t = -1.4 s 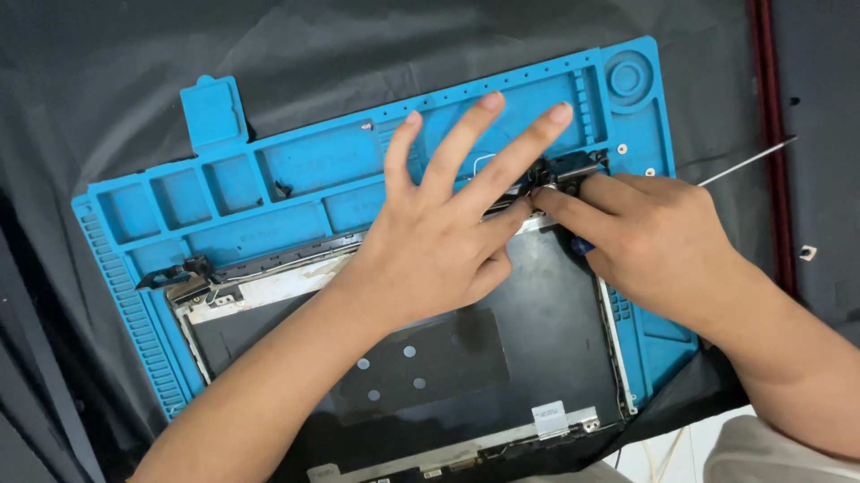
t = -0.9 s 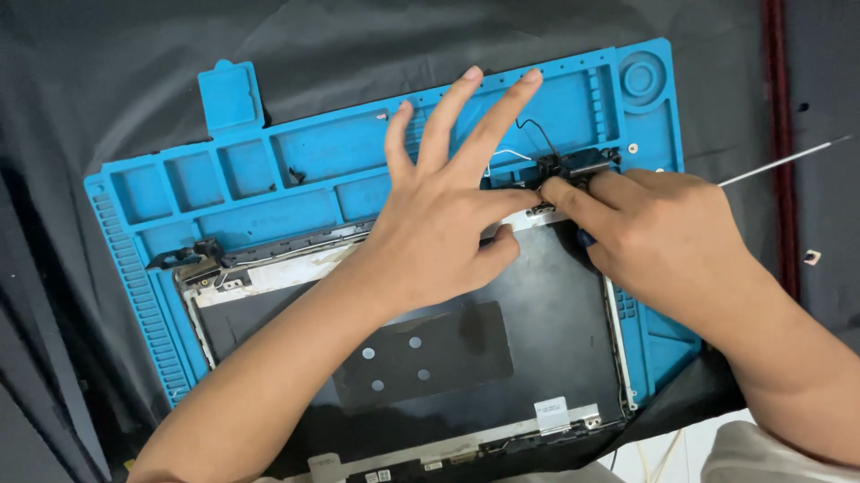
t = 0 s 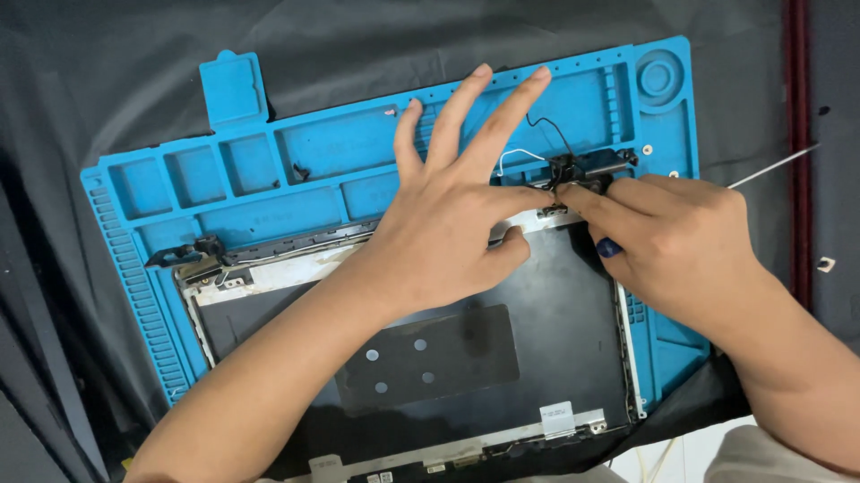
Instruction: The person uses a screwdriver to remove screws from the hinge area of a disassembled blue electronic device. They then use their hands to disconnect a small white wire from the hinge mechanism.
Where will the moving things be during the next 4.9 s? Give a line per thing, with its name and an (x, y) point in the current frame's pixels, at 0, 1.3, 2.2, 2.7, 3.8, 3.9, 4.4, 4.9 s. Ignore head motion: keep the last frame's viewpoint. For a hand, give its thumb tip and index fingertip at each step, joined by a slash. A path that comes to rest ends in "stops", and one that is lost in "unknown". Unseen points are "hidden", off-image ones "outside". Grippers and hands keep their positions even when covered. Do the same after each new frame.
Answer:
blue-handled screwdriver: (739, 184) (738, 189) (738, 191) (744, 196) (749, 203) (755, 203) (761, 204) (735, 198)
thin white wire: (521, 152) (536, 157) (538, 155) (532, 161) (526, 165) (526, 160) (545, 162) (548, 169)
left hand: (511, 241)/(540, 216) (507, 237)/(520, 216) (517, 201)/(526, 159) (497, 174)/(516, 149) (481, 163)/(504, 156) (479, 158)/(501, 152) (496, 196)/(532, 157) (508, 206)/(535, 159)
right hand: (610, 238)/(565, 191) (603, 237)/(562, 186) (601, 236)/(567, 189) (595, 219)/(567, 187) (596, 224)/(565, 189) (596, 224)/(565, 187) (606, 239)/(564, 191) (605, 242)/(558, 199)

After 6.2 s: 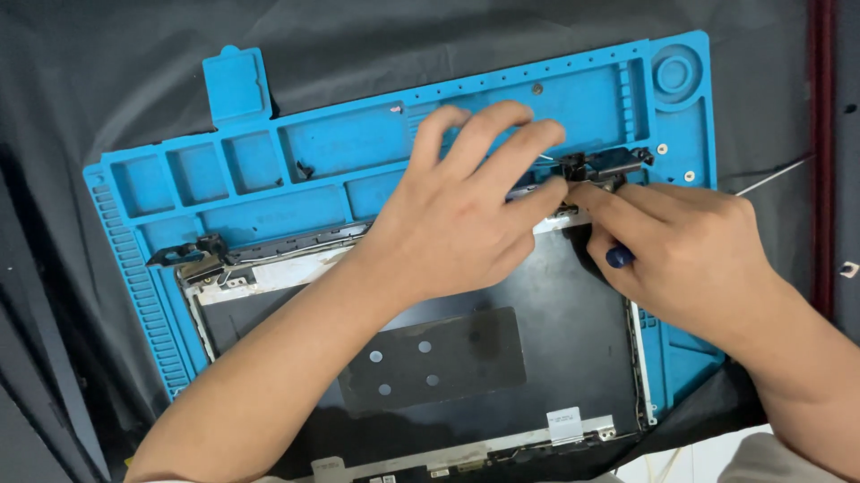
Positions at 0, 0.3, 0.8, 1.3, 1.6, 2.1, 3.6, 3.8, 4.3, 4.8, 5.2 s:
blue-handled screwdriver: (746, 190) (747, 190) (753, 186) (766, 191) (769, 189) (756, 188) (766, 197) (780, 192) (754, 188) (746, 188) (748, 183)
thin white wire: (546, 157) (549, 161) (540, 157) (543, 156) (548, 160) (541, 156) (552, 163) (549, 161) (551, 164) (521, 154) (522, 157)
left hand: (517, 219)/(545, 190) (522, 231)/(544, 213) (516, 233)/(549, 213) (514, 230)/(540, 210) (521, 230)/(535, 210) (520, 223)/(520, 202) (516, 231)/(537, 203) (520, 233)/(541, 201) (517, 231)/(527, 212) (523, 231)/(528, 210) (526, 238)/(538, 217)

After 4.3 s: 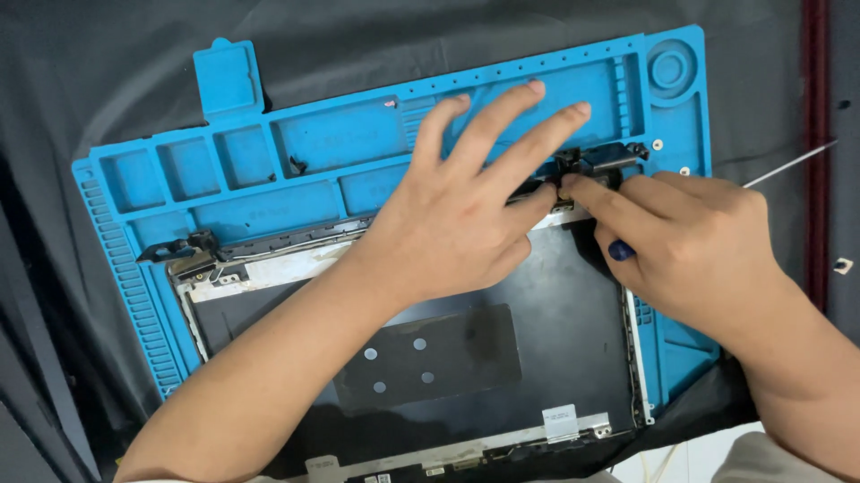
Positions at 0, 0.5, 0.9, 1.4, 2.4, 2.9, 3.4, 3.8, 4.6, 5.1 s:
thin white wire: (550, 158) (520, 148) (521, 150) (525, 150) (508, 156) (512, 154) (515, 153) (534, 158) stops
left hand: (515, 226)/(525, 207) (521, 226)/(526, 205) (524, 233)/(536, 212) (517, 228)/(531, 199) (504, 224)/(510, 209) (504, 220)/(523, 186) (508, 228)/(516, 204) (509, 213)/(518, 202) (541, 198)/(525, 194) (533, 194)/(523, 194)
right hand: (612, 218)/(574, 181) (609, 218)/(570, 181) (605, 215)/(563, 184) (605, 220)/(566, 185) (618, 238)/(588, 204) (616, 239)/(581, 201) (619, 247)/(604, 219) (620, 253)/(568, 188) (607, 237)/(570, 187) (608, 236)/(568, 185)

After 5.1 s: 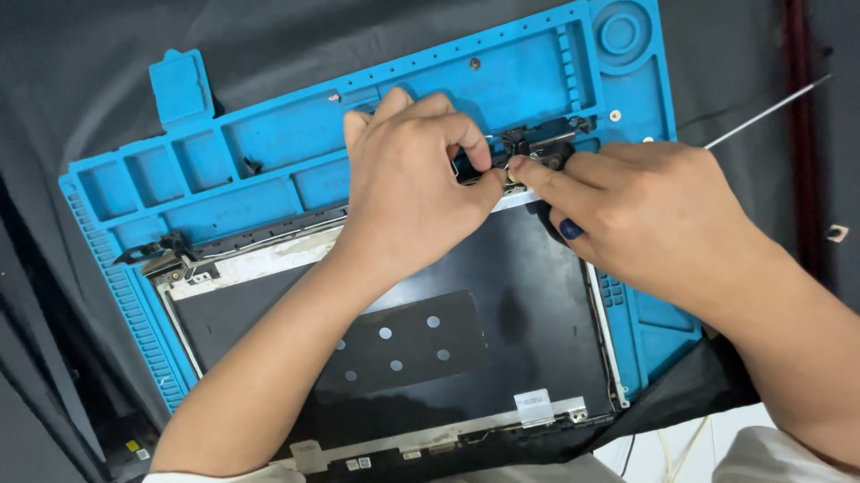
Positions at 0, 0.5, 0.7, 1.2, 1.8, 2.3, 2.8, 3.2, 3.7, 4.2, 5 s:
blue-handled screwdriver: (716, 142) (712, 143) (711, 143) (714, 144) (696, 141) (707, 134) (724, 134) (721, 133) (727, 139) stops
right hand: (572, 214)/(522, 164) (561, 209)/(524, 168) (566, 215)/(524, 166) (576, 220)/(526, 166) (562, 207)/(523, 169) (562, 205)/(528, 171) (565, 196)/(530, 168) (565, 197)/(529, 168) (569, 201)/(532, 167) stops

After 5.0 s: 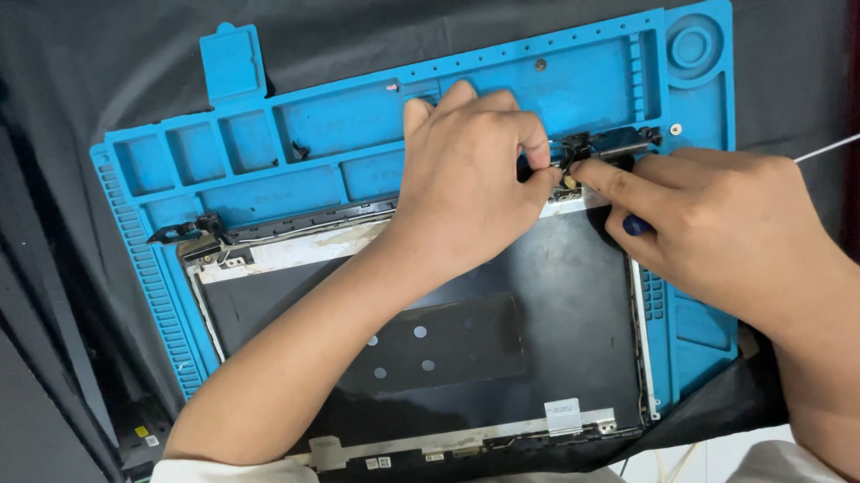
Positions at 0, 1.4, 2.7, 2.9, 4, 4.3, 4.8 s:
blue-handled screwdriver: (805, 157) (792, 155) (827, 165) (810, 169) (766, 157) stops
thin white wire: (551, 144) (549, 143) (551, 150) (552, 151) (561, 165) stops
left hand: (549, 175)/(533, 177) (548, 177)/(533, 177) (522, 234)/(550, 190) (523, 239)/(557, 191) (521, 270)/(554, 216) (530, 275)/(552, 213) (531, 285)/(549, 208)
right hand: (618, 211)/(584, 173) (617, 209)/(579, 172) (632, 219)/(592, 185) (632, 219)/(586, 187) (623, 233)/(588, 191) (626, 233)/(592, 195) (623, 244)/(593, 199)

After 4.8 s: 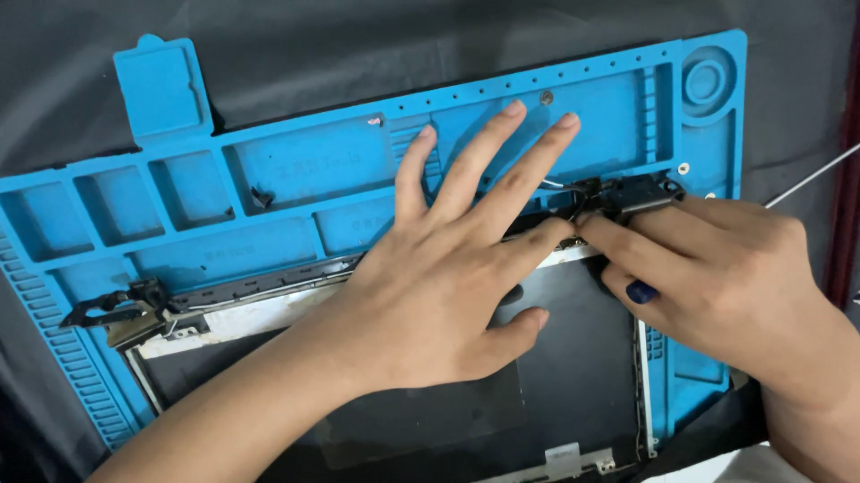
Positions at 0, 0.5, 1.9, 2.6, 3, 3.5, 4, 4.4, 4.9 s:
blue-handled screwdriver: (777, 200) (772, 198) (770, 203) (777, 203) (780, 203) (800, 209) (796, 203) (785, 202) (784, 209)
thin white wire: (554, 184) (553, 183) (569, 190) (564, 188) (569, 190) (531, 176) (566, 187) stops
left hand: (534, 325)/(549, 237) (535, 324)/(551, 236) (527, 314)/(555, 239) (526, 316)/(561, 243) (526, 315)/(551, 244) (517, 298)/(556, 234) (520, 313)/(555, 244) (517, 307)/(558, 241) (516, 303)/(559, 244)

